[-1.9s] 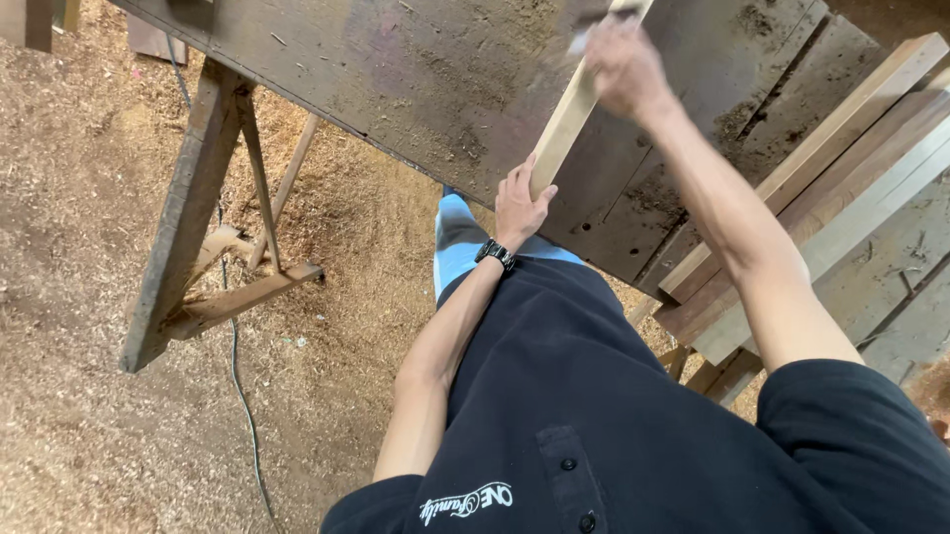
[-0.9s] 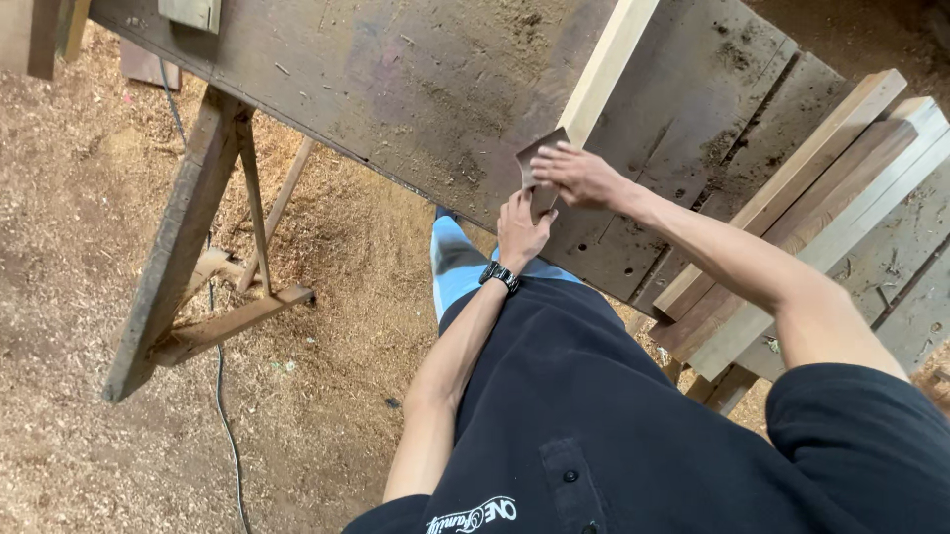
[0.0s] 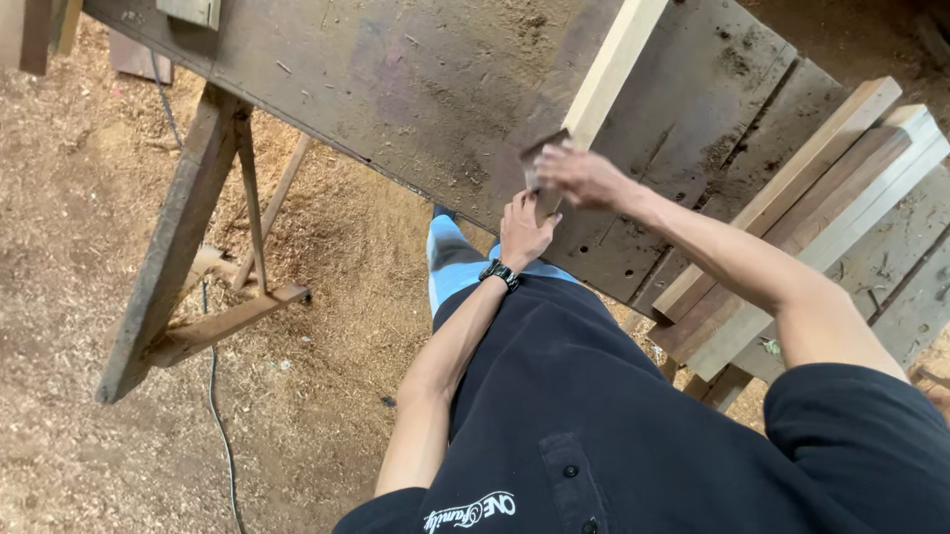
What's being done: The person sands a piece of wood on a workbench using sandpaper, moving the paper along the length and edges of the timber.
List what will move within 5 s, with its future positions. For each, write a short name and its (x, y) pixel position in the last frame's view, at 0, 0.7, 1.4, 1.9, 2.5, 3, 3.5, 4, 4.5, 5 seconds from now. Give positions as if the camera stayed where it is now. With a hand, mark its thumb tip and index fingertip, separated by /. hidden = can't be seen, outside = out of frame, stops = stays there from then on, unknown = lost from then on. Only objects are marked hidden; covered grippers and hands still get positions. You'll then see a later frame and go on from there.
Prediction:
long pale square timber: (606, 80) (606, 74) (608, 68) (609, 63) (603, 83) (605, 88) (585, 127) (581, 131) (592, 112) (600, 98)
dark brown sandpaper piece: (545, 159) (580, 93) (542, 161) (537, 176) (550, 138) (577, 111) (586, 94) (574, 116) (560, 127) (536, 175)
left hand: (560, 218)/(538, 185) (554, 218)/(533, 180) (554, 214)/(531, 184) (551, 213)/(528, 183) (552, 218)/(527, 189) (551, 234)/(524, 203) (549, 232)/(524, 207) (552, 232)/(521, 213) stops
right hand: (566, 173)/(543, 163) (593, 114)/(567, 106) (562, 167)/(537, 163) (554, 187)/(537, 180) (573, 161)/(549, 161) (586, 134)/(568, 133) (594, 127)/(571, 125) (574, 151)/(561, 140) (582, 146)/(562, 135) (566, 190)/(540, 176)

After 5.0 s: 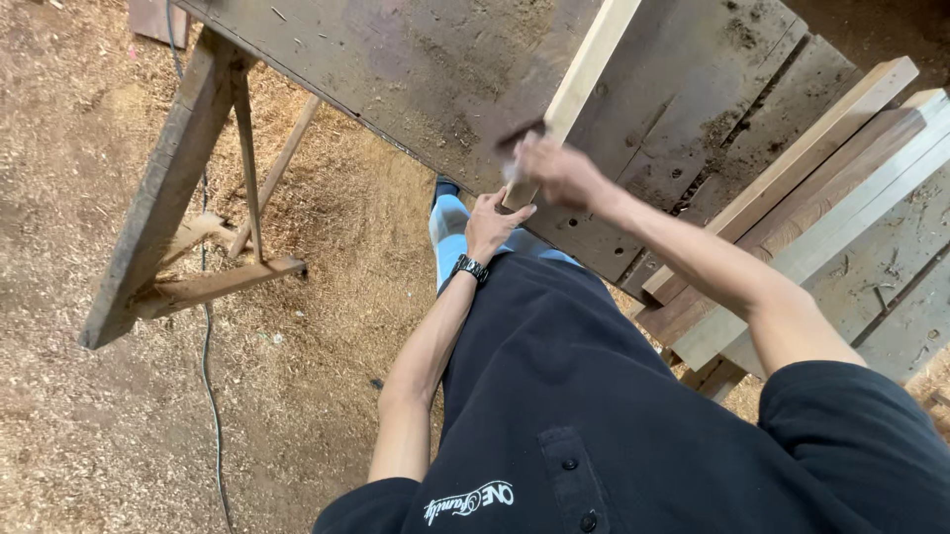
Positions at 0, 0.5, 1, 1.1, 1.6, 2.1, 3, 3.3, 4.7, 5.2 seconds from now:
long pale square timber: (586, 67) (595, 77) (589, 83) (588, 87) (601, 83) (600, 73) (602, 74) (599, 71) (615, 40) (612, 43)
dark brown sandpaper piece: (521, 147) (563, 158) (567, 168) (572, 156) (588, 146) (631, 44) (601, 112) (656, 7) outside (651, 3)
left hand: (535, 209)/(509, 191) (540, 202)/(520, 174) (545, 167)/(545, 135) (549, 171)/(549, 133) (553, 178)/(569, 115) (552, 175)/(566, 109) (553, 176)/(565, 118) (554, 173)/(566, 110) (558, 165)/(571, 107) (560, 166)/(568, 113)
right hand: (552, 163)/(524, 148) (559, 184)/(554, 158) (553, 189)/(566, 165) (560, 175)/(574, 152) (568, 163)/(584, 140) (609, 75)/(629, 46) (578, 127)/(587, 100) (631, 24)/(642, 10) outside outside

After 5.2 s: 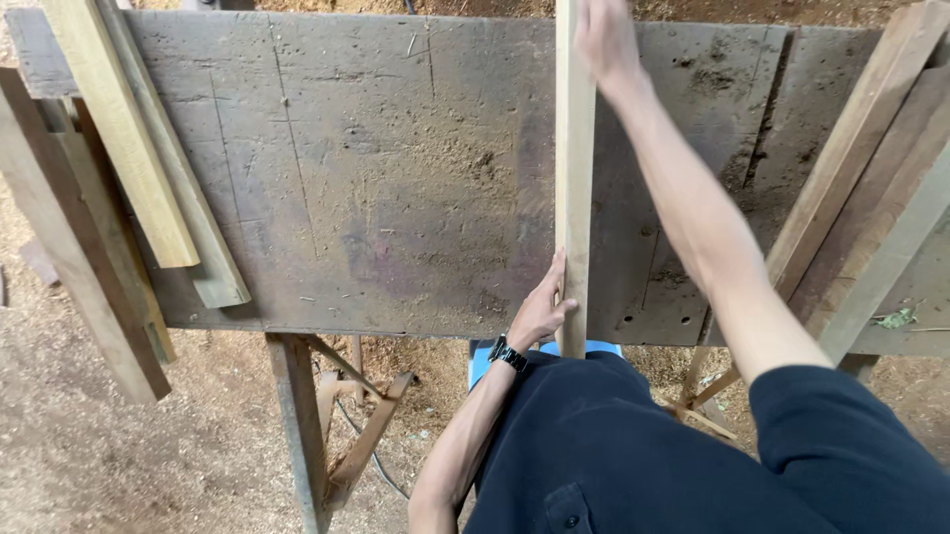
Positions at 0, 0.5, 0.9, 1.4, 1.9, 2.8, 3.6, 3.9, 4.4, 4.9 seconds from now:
long pale square timber: (574, 156) (579, 157) (575, 153) (579, 167) (571, 166) (573, 169) (575, 189) stops
dark brown sandpaper piece: (596, 100) (597, 128) (597, 149) (608, 22) (597, 98) (601, 87) (605, 104) (604, 94) (599, 118) (600, 224)
right hand: (583, 1)/outside outside (583, 187)/(584, 154) (587, 51)/(596, 12) (580, 128)/(592, 91) (582, 113)/(593, 76) (585, 134)/(598, 99) (589, 127)/(600, 90) (585, 148)/(594, 114) (594, 251)/(603, 217)

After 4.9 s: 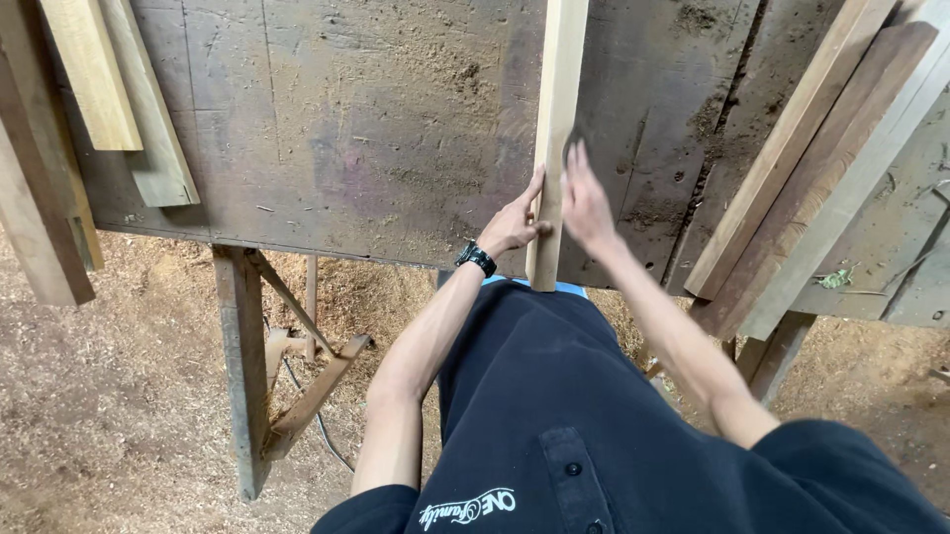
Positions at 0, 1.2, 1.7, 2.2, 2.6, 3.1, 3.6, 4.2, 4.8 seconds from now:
long pale square timber: (555, 116) (554, 140) (544, 139) (541, 135) (534, 135) (540, 126) (541, 104) (543, 83) (539, 89)
dark brown sandpaper piece: (573, 153) (588, 68) (558, 182) (557, 177) (553, 108) (548, 182) (576, 7) outside (545, 135)
left hand: (545, 229)/(539, 163) (551, 226)/(540, 161) (537, 221)/(532, 161) (541, 221)/(530, 159) (538, 229)/(522, 165) (538, 227)/(526, 175) (537, 239)/(526, 174) (538, 241)/(528, 178) (556, 236)/(527, 184)
right hand: (566, 180)/(576, 147) (567, 88)/(577, 50) (549, 215)/(548, 186) (550, 202)/(549, 172) (539, 137)/(539, 107) (541, 212)/(538, 183) (560, 50)/(561, 12) outside (532, 170)/(531, 137)

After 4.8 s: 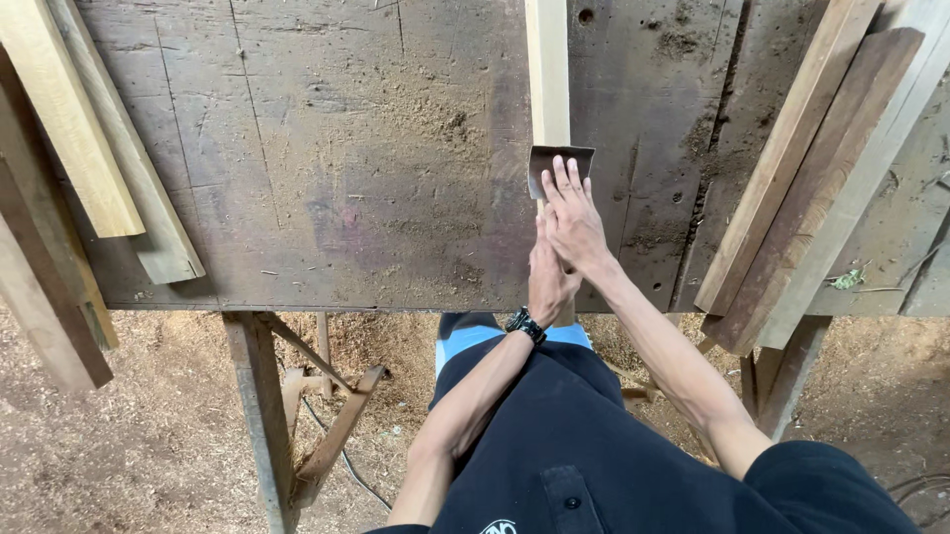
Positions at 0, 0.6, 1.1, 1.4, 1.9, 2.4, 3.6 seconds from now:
long pale square timber: (551, 125) (562, 130) (566, 112) (564, 108) (559, 115) (563, 100) (558, 100)
dark brown sandpaper piece: (560, 169) (587, 16) (572, 109) (565, 157) (586, 19) hidden hidden
left hand: (576, 267)/(544, 218) (566, 259)/(540, 213) stops
right hand: (549, 204)/(546, 172) (568, 47)/(570, 16) unknown

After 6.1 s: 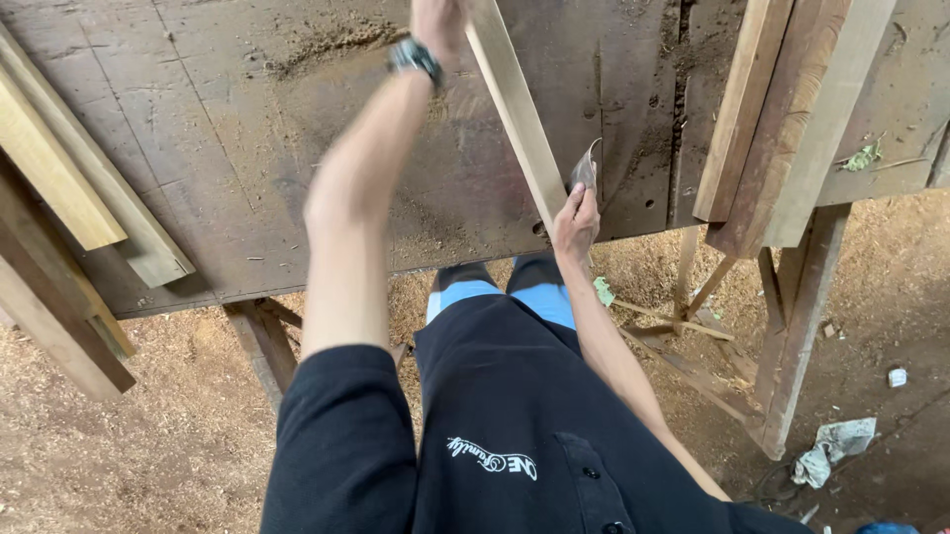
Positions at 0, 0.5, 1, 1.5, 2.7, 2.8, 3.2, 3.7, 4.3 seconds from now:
long pale square timber: (508, 86) (505, 112) (510, 76) (504, 84) (513, 37) (510, 50) (518, 29) (508, 60) (514, 47)
dark brown sandpaper piece: (585, 169) (571, 186) (501, 125) (495, 44) (485, 110) outside (504, 67) hidden hidden
left hand: (462, 17)/outside (530, 143)/(481, 89) (500, 182)/(469, 134) (501, 184)/(470, 140) (500, 188)/(469, 145) (500, 191)/(470, 146) (502, 188)/(472, 145) (512, 149)/(475, 101) (510, 149)/(479, 102)
right hand: (579, 187)/(578, 185) (564, 204)/(559, 210) (503, 159)/(487, 137) (503, 90)/(492, 75) (497, 132)/(479, 118) outside/(504, 1) (507, 106)/(493, 80) outside unknown

